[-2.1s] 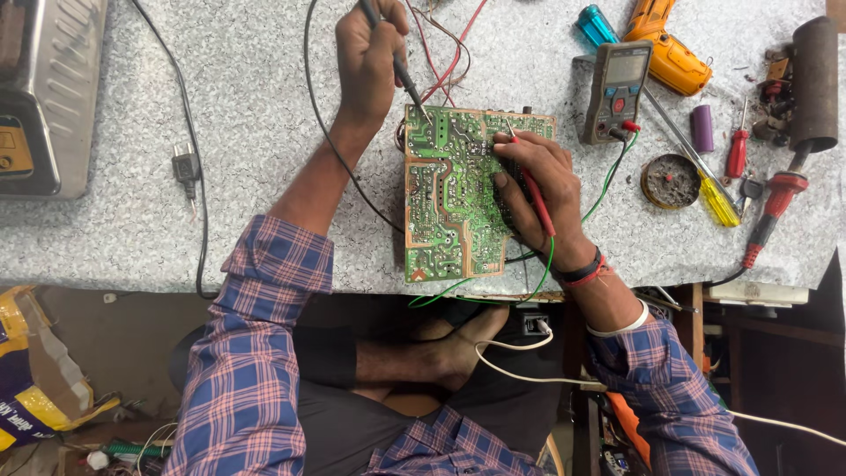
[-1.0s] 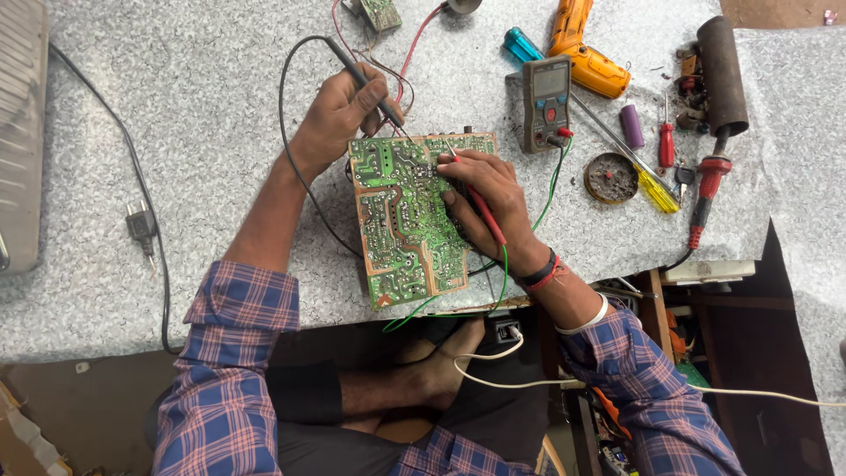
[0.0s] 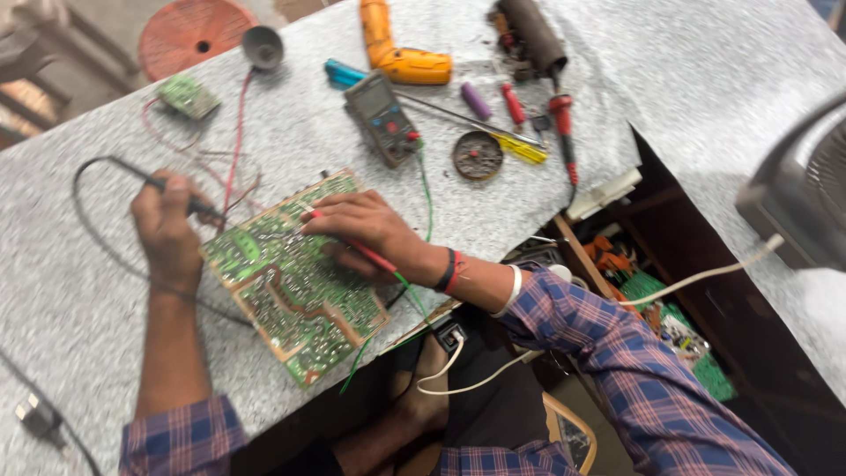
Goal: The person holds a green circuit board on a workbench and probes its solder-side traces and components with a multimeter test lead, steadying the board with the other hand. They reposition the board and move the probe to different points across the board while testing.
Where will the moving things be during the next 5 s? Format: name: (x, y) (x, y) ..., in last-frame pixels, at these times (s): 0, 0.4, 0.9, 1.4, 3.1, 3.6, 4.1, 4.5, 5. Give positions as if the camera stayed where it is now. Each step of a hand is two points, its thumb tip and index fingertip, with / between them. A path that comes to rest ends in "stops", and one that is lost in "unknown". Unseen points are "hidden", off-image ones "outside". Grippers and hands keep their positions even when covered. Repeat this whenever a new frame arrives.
black multimeter probe: (169, 190) (185, 202) (191, 222) (198, 255) (149, 266) (126, 292) (118, 290) (120, 253) (118, 219)
red multimeter probe: (364, 250) (363, 254) (372, 232) (418, 246) stops
red-handled pliers: hidden hidden hidden outside hidden hidden (479, 144) (451, 129) (449, 110)
left hand: (176, 177)/(192, 196) (190, 187)/(202, 211) (186, 206)/(196, 226) (194, 236)/(202, 253) (155, 244)/(175, 260) (130, 267)/(155, 279) (123, 267)/(151, 281) (125, 233)/(152, 245) (126, 206)/(151, 220)
right hand: (329, 253)/(307, 231) (342, 261)/(316, 237) (371, 227)/(357, 173) (802, 423)/(785, 403) (786, 450)/(787, 459) (828, 424)/(814, 432) (491, 199)/(498, 194) (422, 191)/(420, 179) (284, 258)/(266, 237)

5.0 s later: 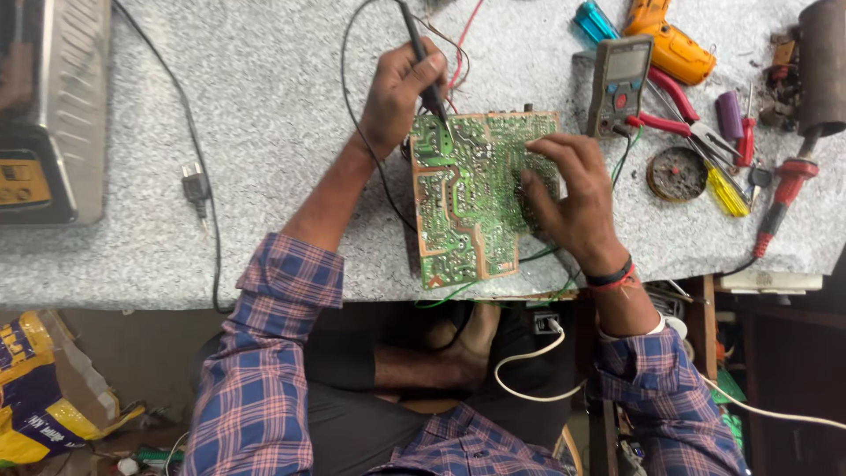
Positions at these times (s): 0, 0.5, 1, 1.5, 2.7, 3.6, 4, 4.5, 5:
black multimeter probe: (424, 63) (432, 79) (429, 76) (430, 73) (450, 77) (444, 80) (438, 77) (440, 83) (430, 86)
left hand: (442, 55)/(442, 78) (443, 59)/(441, 81) (435, 52)/(437, 71) (438, 51)/(439, 73) (463, 73)/(463, 88) (458, 70)/(453, 97) (452, 70)/(447, 98) (454, 71)/(449, 97) (446, 77)/(440, 98)
right hand: (525, 175)/(530, 148) (562, 154)/(566, 135) (490, 188)/(500, 133) (481, 198)/(489, 148) (498, 240)/(519, 163) (516, 234)/(542, 146) (521, 211)/(547, 135) (524, 210)/(550, 133) (554, 183)/(573, 136)

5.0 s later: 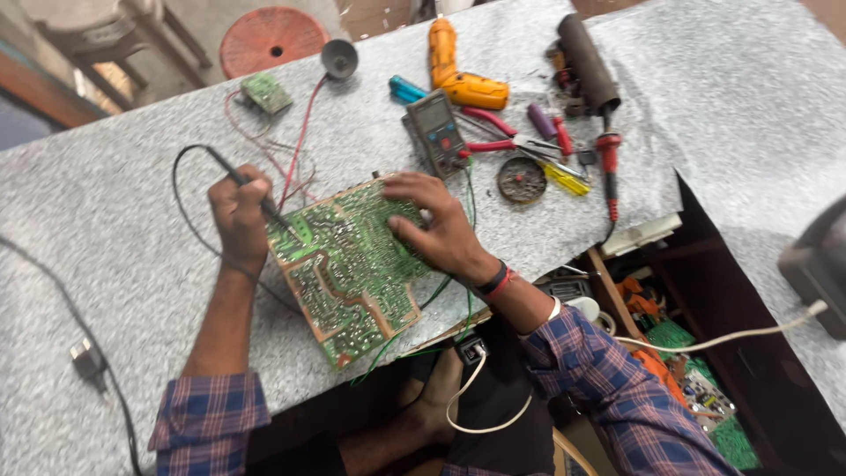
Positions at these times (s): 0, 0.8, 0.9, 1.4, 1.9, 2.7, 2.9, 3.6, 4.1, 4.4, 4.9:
right hand: (389, 230)/(385, 188) (402, 194)/(400, 165) (403, 192)/(399, 167) (408, 185)/(402, 164) (406, 185)/(398, 166) (398, 185)/(393, 163) (390, 196)/(391, 164) (394, 192)/(393, 172) (405, 178)/(393, 172) (404, 180)/(395, 174) (405, 182)/(397, 179)

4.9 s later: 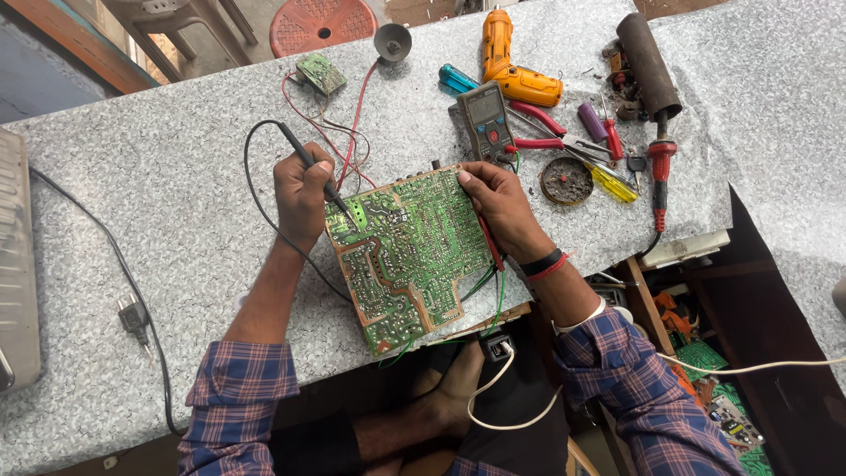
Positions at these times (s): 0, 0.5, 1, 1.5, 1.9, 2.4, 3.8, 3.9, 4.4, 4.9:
right hand: (462, 176)/(452, 172) (461, 176)/(449, 169) (453, 178)/(448, 164) (422, 211)/(438, 153) (419, 218)/(436, 152) (420, 216)/(436, 158) stops

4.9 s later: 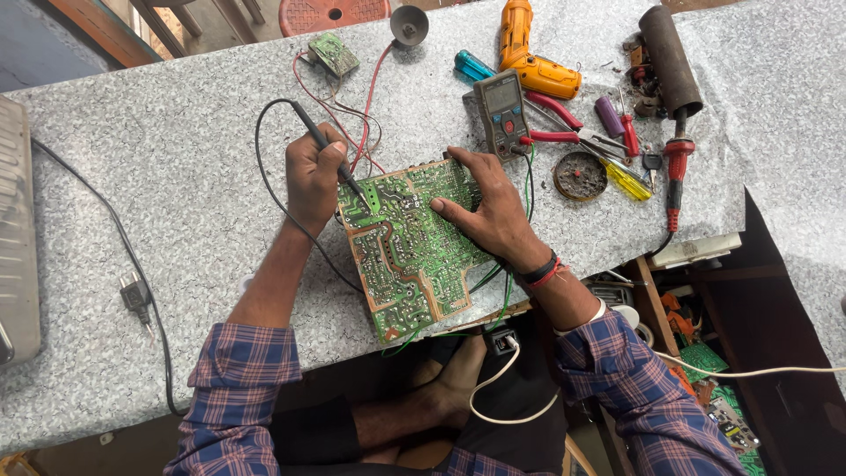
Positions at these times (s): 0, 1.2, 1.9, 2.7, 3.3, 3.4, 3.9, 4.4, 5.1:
red multimeter probe: (511, 260) (511, 260) (511, 260) (511, 260) (511, 260) (511, 260) (511, 260) (567, 243) (594, 201)
right hand: (435, 204)/(453, 148) (436, 202)/(454, 145) (434, 204)/(453, 146) (432, 205)/(456, 144) (446, 186)/(466, 139) (448, 184)/(470, 139) (460, 176)/(483, 133) (498, 196)/(510, 186) (499, 159)/(492, 144)

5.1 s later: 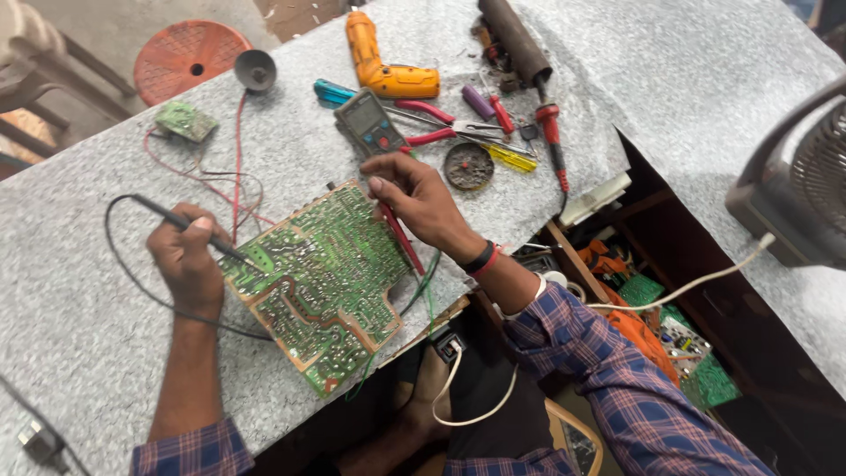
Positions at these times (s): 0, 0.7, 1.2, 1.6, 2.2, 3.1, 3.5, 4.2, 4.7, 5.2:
green circuit board: (321, 283) (321, 283) (321, 283) (321, 283) (320, 278) (323, 273) (300, 279) stops
black multimeter probe: (196, 231) (198, 228) (195, 225) (194, 225) (189, 223) (191, 220) (178, 223) (182, 226) (177, 220) (169, 215)
red multimeter probe: (400, 237) (378, 251) (373, 248) (373, 250) (372, 207) (389, 207) (384, 213) (386, 222) (380, 222) (378, 215)
left hand: (203, 222)/(215, 230) (204, 217)/(215, 231) (201, 215)/(213, 231) (203, 216)/(212, 232) (197, 214)/(209, 228) (196, 210)/(208, 225) (170, 205)/(185, 220) stops
right hand: (372, 183)/(363, 169) (347, 238)/(341, 226) (343, 232)/(334, 222) (345, 232)/(334, 225) (352, 199)/(340, 187) (361, 194)/(359, 192) (358, 208)/(354, 203) (361, 216)/(358, 211) stops

